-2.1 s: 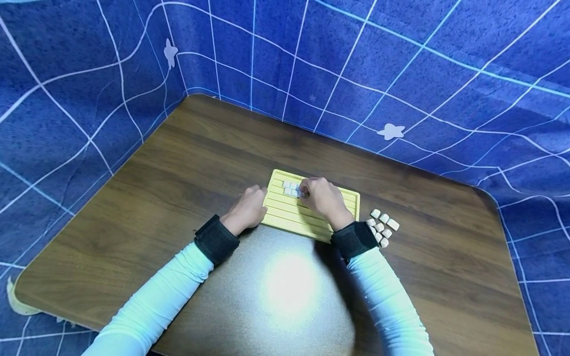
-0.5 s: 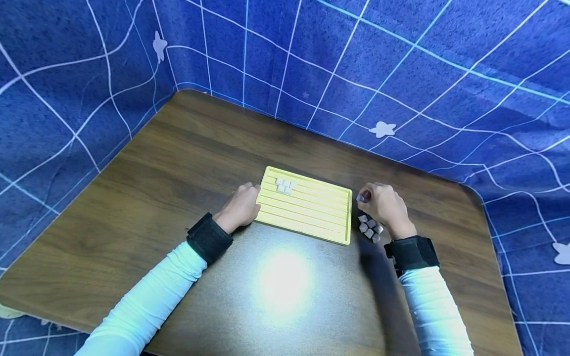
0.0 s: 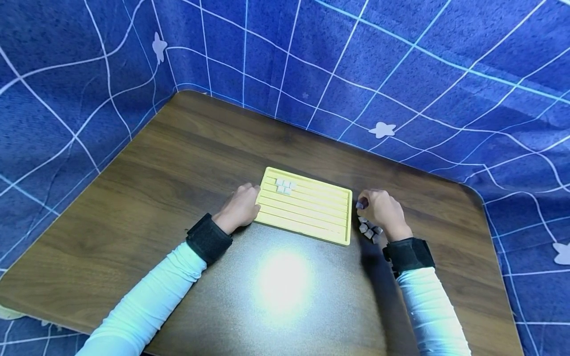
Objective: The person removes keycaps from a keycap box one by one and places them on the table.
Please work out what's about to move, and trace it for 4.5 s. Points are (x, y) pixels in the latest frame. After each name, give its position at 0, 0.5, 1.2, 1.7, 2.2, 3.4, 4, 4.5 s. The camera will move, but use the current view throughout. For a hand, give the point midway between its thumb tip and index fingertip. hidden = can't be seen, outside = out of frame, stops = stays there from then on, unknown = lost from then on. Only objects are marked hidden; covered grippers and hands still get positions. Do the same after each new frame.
white keycap: (293, 186) (293, 186) (293, 186) (293, 186) (293, 186) (293, 185) (293, 185) (304, 182)
right hand: (354, 208) (353, 208) (352, 205) (335, 192) (306, 186) (289, 188) (290, 188) (298, 185)

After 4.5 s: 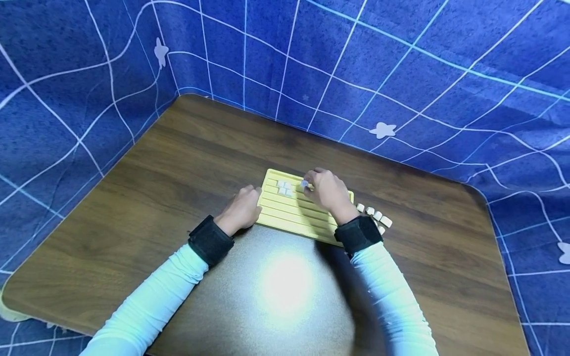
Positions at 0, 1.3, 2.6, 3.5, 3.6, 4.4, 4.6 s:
white keycap: (305, 183) (387, 213) (396, 226) hidden hidden (397, 228) (397, 228)
right hand: (299, 186) (384, 216) (392, 229) (373, 209) (365, 204) (301, 190) (293, 191)

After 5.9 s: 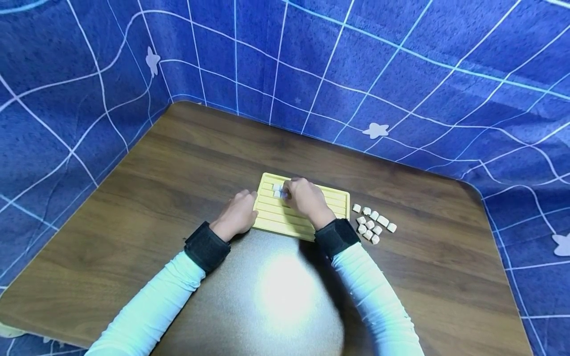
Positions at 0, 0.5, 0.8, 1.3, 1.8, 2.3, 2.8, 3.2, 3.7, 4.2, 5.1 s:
white keycap: (284, 195) (284, 195) (285, 195) (298, 196) (340, 202) (372, 214) (387, 227) (385, 232) stops
right hand: (281, 196) (282, 197) (282, 197) (296, 197) (337, 203) (368, 216) (383, 229) (384, 235) (384, 236) (375, 226) (294, 191)

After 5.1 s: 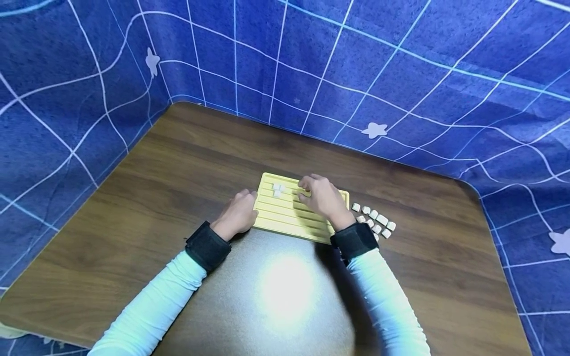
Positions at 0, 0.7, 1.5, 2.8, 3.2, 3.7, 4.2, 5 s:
white keycap: (282, 188) (281, 187) (282, 187) (323, 196) (353, 204) (388, 222) (396, 228) (394, 231)
right hand: (294, 191) (276, 189) (278, 189) (320, 197) (351, 205) (386, 223) (395, 231) (392, 232)

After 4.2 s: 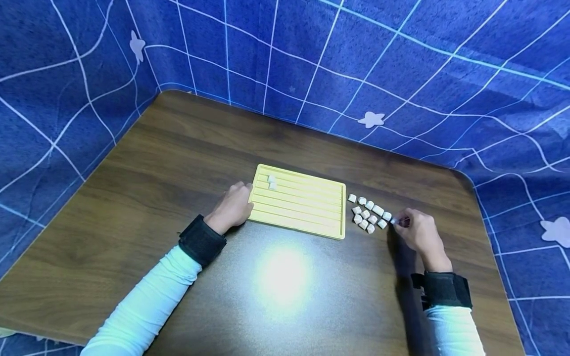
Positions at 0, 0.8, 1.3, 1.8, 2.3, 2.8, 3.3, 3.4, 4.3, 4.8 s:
white keycap: (272, 185) (272, 185) (272, 185) (272, 185) (272, 185) (272, 185) (273, 186) (273, 186) (279, 183) (307, 178)
right hand: (391, 223) (388, 224) (376, 214) (331, 193) (286, 186) (270, 183) (268, 187) (268, 188) (276, 184) (303, 180)

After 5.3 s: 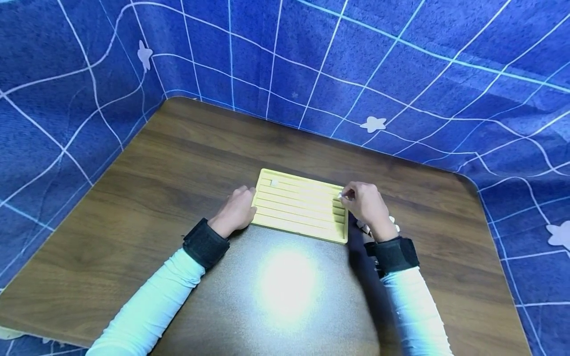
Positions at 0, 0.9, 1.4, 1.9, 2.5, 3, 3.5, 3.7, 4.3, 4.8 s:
white keycap: (341, 196) (351, 210) (352, 210) hidden hidden (354, 211) stops
right hand: (336, 196) (349, 212) (349, 212) (339, 201) (300, 188) (274, 184) (267, 182) (267, 183) (267, 184) (271, 185)

